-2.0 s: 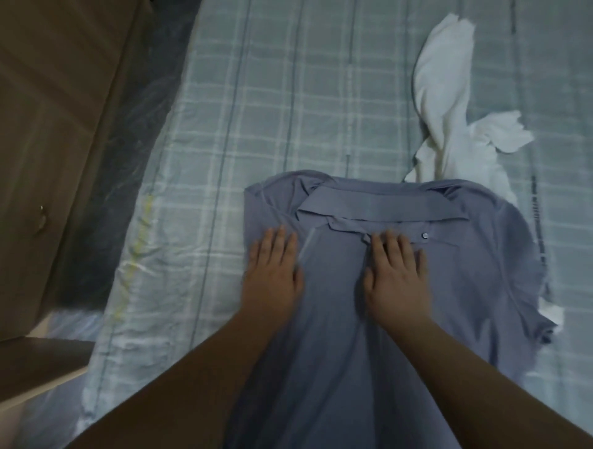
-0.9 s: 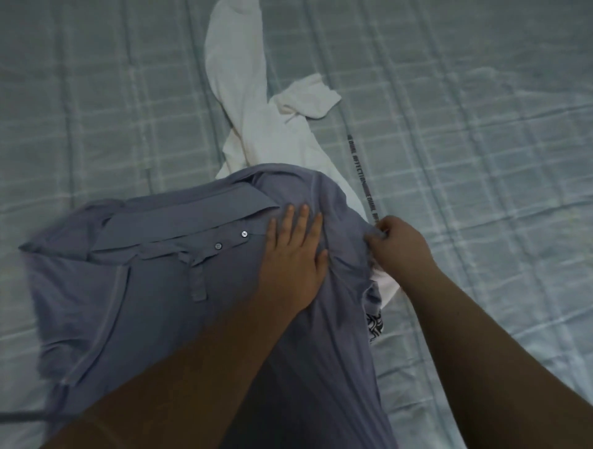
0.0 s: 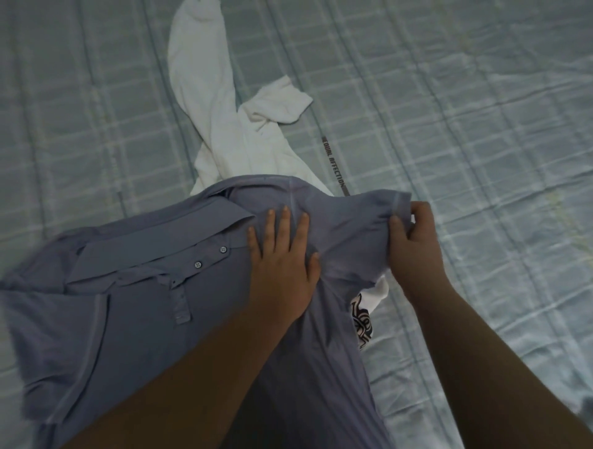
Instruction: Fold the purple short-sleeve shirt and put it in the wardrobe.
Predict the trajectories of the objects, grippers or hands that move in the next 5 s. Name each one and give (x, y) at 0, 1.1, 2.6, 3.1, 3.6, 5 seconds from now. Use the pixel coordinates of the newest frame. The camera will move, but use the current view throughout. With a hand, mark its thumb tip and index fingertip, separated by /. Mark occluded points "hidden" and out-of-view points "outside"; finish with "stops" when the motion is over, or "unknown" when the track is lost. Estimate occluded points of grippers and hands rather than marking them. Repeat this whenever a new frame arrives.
purple short-sleeve polo shirt: (204, 352) (191, 379) (209, 378) (207, 430) outside outside
left hand: (312, 252)/(299, 216) (211, 304)/(191, 258) (238, 253)/(228, 224) outside outside outside
right hand: (393, 219)/(395, 216) (209, 301)/(216, 293) (263, 348)/(263, 308) outside outside outside

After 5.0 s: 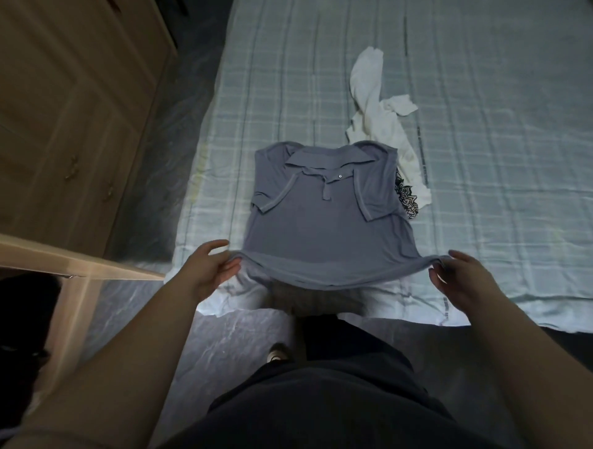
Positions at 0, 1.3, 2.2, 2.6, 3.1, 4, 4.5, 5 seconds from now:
purple short-sleeve polo shirt: (332, 222) (327, 174) (326, 172) (326, 172) (340, 168) (335, 163) (307, 168) (284, 178)
left hand: (229, 254)/(229, 245) (263, 149)/(260, 140) (291, 204)/(288, 188) (352, 171)/(350, 162) (404, 157)/(389, 147) (387, 148)/(387, 138) (327, 134)/(324, 127) (257, 155)/(252, 149)
right hand: (440, 267)/(442, 254) (387, 146)/(389, 145) (360, 192)/(363, 178) (394, 199)/(396, 189) (392, 210)/(400, 207) (390, 211)/(398, 208) (318, 198)/(323, 193) (255, 212)/(255, 205)

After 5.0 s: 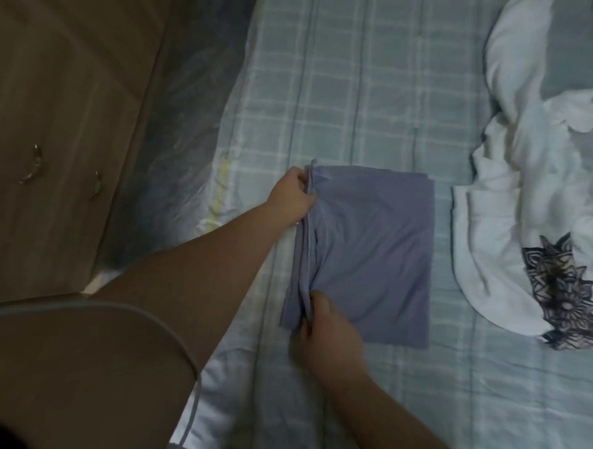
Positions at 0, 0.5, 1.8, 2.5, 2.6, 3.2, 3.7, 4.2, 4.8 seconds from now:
purple short-sleeve polo shirt: (366, 255) (363, 249) (361, 247) (361, 286) (364, 290) (362, 250) (359, 242) stops
left hand: (315, 194)/(307, 182) (304, 216)/(316, 194) (314, 314)/(310, 318) (295, 368)/(287, 338) (294, 362)/(289, 327) (279, 213)/(298, 222) (335, 255)/(334, 218) (324, 245)/(319, 215) (313, 232)/(308, 244)
right hand: (308, 317)/(308, 297) (330, 307)/(326, 294) (406, 324)/(406, 326) (437, 377)/(447, 356) (445, 372)/(447, 351) (446, 228)/(432, 223) (394, 241)/(395, 211) (399, 238)/(399, 219) (409, 229)/(414, 238)

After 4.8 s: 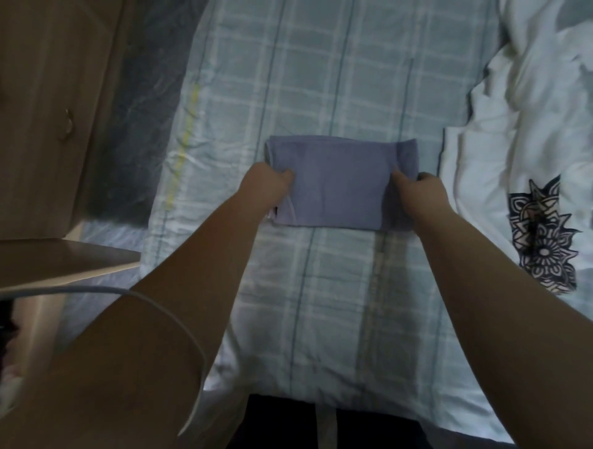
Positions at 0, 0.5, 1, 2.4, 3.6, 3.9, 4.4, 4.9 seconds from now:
purple short-sleeve polo shirt: (341, 182) (373, 211) hidden hidden hidden hidden hidden hidden
left hand: (291, 170)/(285, 184) (285, 209)/(289, 189) unknown
right hand: (394, 171)/(399, 182) (472, 181)/(452, 180) unknown

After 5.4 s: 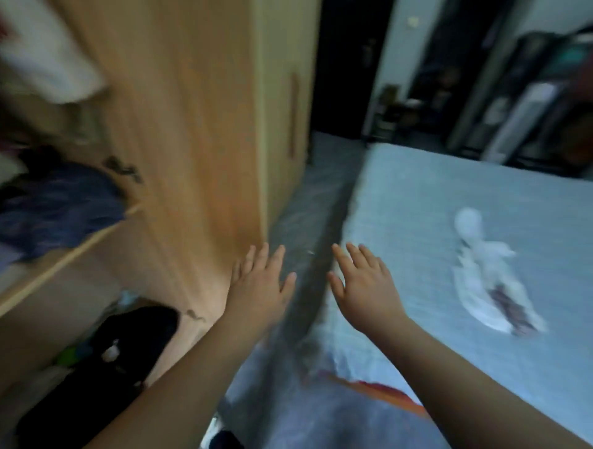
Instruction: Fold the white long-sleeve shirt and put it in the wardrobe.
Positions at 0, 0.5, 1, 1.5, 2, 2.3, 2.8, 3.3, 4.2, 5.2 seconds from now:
white long-sleeve shirt with mandala print: (489, 278) (489, 278) (489, 278) (489, 278) (489, 283) (484, 281) (518, 295) (586, 292) outside outside
left hand: (292, 272)/(280, 244) (535, 331)/(520, 298) (531, 275)/(519, 257) (543, 281)/(535, 268) (523, 301)/(534, 294) (520, 300)/(529, 291) (540, 281)/(543, 280) outside outside outside
right hand: (331, 273)/(337, 248) outside (586, 302)/outside (590, 306)/outside (550, 327)/(550, 322) (545, 333)/(546, 333) outside outside outside outside

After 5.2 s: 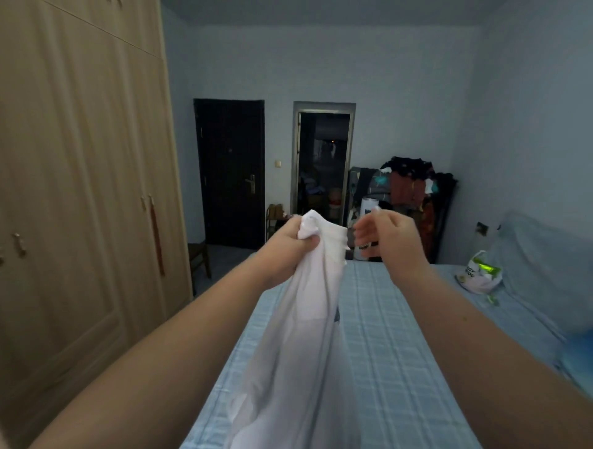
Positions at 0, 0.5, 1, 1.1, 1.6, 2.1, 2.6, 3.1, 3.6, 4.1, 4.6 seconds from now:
white long-sleeve shirt with mandala print: (301, 352) (317, 334) (337, 317) (337, 313) (343, 317) (357, 347) (369, 330) (398, 361) (390, 375) (374, 399) (375, 396)
left hand: (316, 239)/(321, 227) (313, 231)/(320, 218) (276, 211)/(283, 215) (276, 212)/(280, 217) (275, 212)/(271, 222) (255, 260)/(270, 258) (268, 244)/(270, 244) (314, 276)/(300, 281) (331, 313)/(326, 318) (327, 348)/(322, 350) (353, 361)/(352, 352)
right hand: (370, 213)/(354, 227) (326, 248)/(320, 248) (387, 207)/(381, 209) (394, 204)/(387, 208) (411, 194)/(413, 201) (437, 211)/(438, 218) (490, 240)/(492, 247) (494, 275)/(500, 282) (424, 324)/(433, 328) (399, 354)/(405, 355) (395, 362)/(394, 355)

